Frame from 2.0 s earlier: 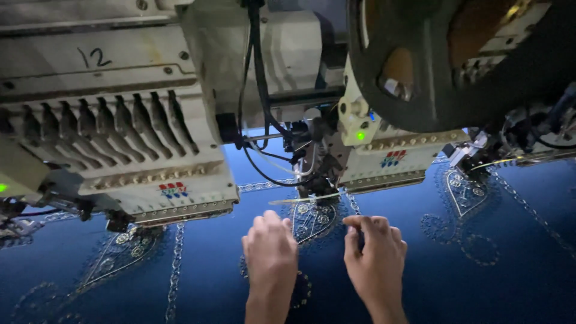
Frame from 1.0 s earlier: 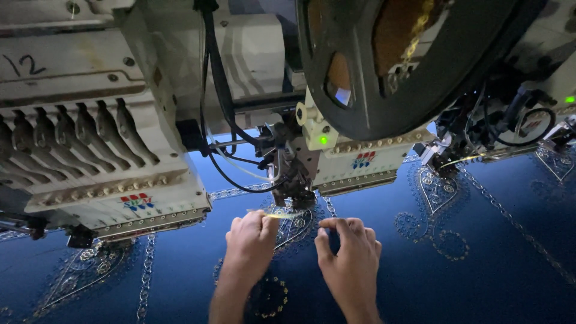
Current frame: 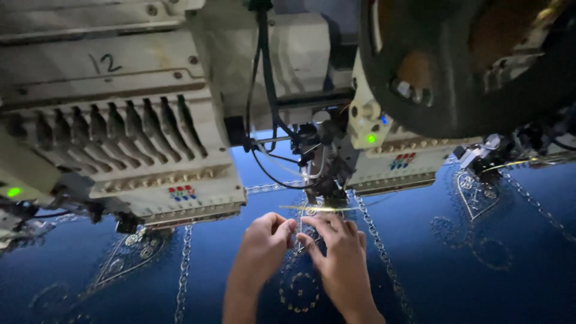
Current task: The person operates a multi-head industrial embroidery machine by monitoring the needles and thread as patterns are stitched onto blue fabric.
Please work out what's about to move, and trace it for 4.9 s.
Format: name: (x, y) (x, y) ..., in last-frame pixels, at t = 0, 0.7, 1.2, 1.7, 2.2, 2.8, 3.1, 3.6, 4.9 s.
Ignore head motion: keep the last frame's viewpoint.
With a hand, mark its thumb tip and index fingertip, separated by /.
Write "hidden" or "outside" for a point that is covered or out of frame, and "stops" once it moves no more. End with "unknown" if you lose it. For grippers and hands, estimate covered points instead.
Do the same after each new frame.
left hand: (291, 222)/(292, 241) (285, 230)/(288, 243) (338, 229)/(335, 220) (330, 221)/(339, 227) (295, 245)/(303, 247) (304, 230)/(306, 227) (319, 223)/(317, 220) (333, 226)/(321, 234) (324, 228)/(314, 212)
right hand: (300, 237)/(304, 219) (319, 241)/(306, 238) (372, 224)/(376, 220) (373, 221)/(377, 218) (348, 235)/(345, 218) (346, 228)/(348, 217) (347, 228)/(347, 216) stops

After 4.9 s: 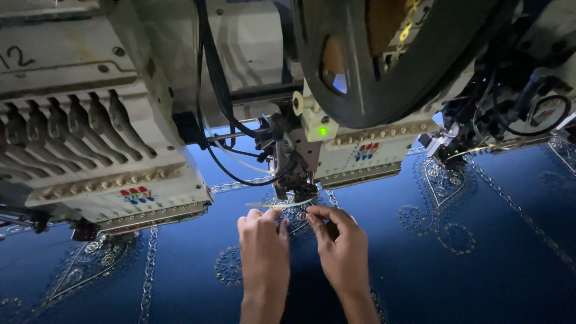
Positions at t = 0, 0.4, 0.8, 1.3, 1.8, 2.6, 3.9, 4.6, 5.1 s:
left hand: (287, 222)/(277, 206) (296, 220)/(286, 223) (289, 220)/(280, 210) (276, 225)/(279, 229) (288, 215)/(280, 219) (285, 215)/(280, 221) (213, 232)/(217, 247) (213, 238)/(214, 253) (212, 238)/(214, 253)
right hand: (311, 219)/(310, 209) (310, 218)/(309, 209) (311, 217)/(311, 207) (310, 219)/(308, 211) (312, 212)/(313, 203) (312, 214)/(312, 206) (258, 223)/(261, 217) (256, 219)/(262, 218) (266, 241)/(270, 241)

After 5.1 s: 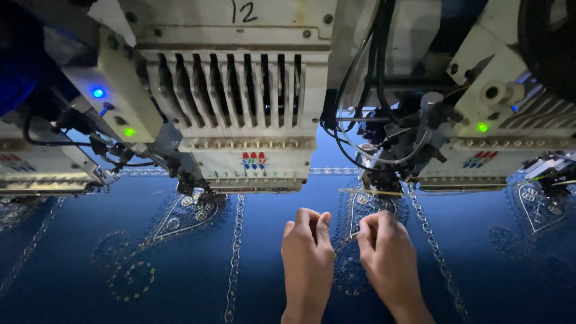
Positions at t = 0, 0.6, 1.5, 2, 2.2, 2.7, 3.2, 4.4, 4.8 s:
short white thread scrap: hidden (311, 227) (307, 223) (296, 236) (292, 241) (290, 264) (290, 264) (290, 264) (243, 252)
left hand: (325, 214)/(324, 229) (292, 218)/(293, 210) (368, 289)/(312, 231) (356, 294)/(296, 235) (338, 285)/(280, 232) (322, 275)/(254, 234) (300, 288)/(298, 260) (237, 247)/(228, 216) (240, 255)/(234, 235)
right hand: (363, 229)/(367, 229) (381, 229)/(376, 212) (399, 236)/(391, 215) (393, 238)/(383, 218) (394, 237)/(381, 217) (381, 239)/(372, 219) (377, 236)/(368, 217) (351, 253)/(335, 238) (345, 251)/(331, 238)

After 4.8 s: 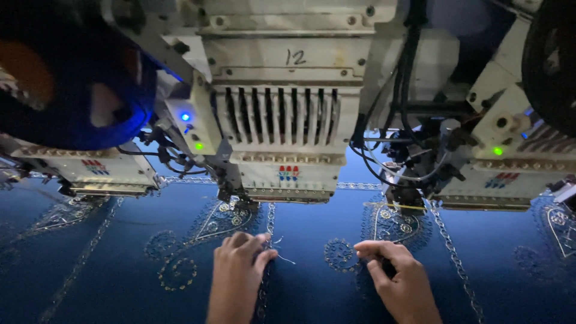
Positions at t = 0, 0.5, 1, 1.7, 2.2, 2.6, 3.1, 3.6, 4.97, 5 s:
short white thread scrap: (279, 253) (218, 263) hidden hidden hidden hidden hidden hidden hidden hidden
left hand: (276, 256)/(270, 238) (207, 246)/(206, 260) (278, 225)/(271, 261) (234, 233)/(233, 243) (259, 235)/(263, 229) (254, 234)/(254, 239) (250, 237)/(251, 227) (251, 233)/(247, 239) (121, 206)/(121, 216) (118, 205)/(117, 216)
right hand: (371, 259)/(357, 246) (370, 260)/(358, 245) (339, 246)/(332, 235) (297, 246)/(297, 229) (289, 238)/(286, 202) (272, 230)/(285, 194) (272, 227)/(285, 196) (276, 226)/(283, 194) (283, 225)/(277, 222) (283, 225)/(277, 222)

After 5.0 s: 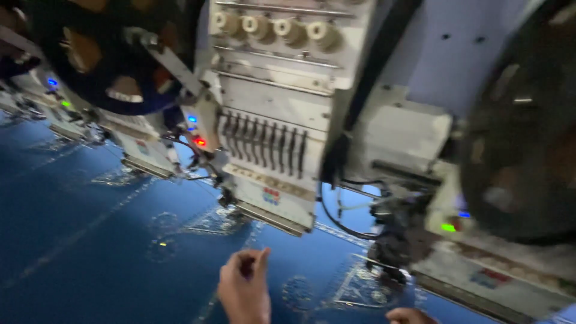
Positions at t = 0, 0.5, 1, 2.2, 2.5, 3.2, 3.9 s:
long thin embroidery thread: hidden hidden (286, 237) (244, 264) (258, 268) (246, 260) (261, 249)
left hand: (267, 250)/(260, 259) (245, 252)/(258, 243) (262, 242)/(258, 254) (265, 254)/(249, 273) (256, 255)/(260, 257) (233, 240)/(231, 246) (254, 239)/(254, 248)
right hand: (394, 321)/(387, 314) (287, 234)/(291, 234) (280, 237)/(286, 237) unknown

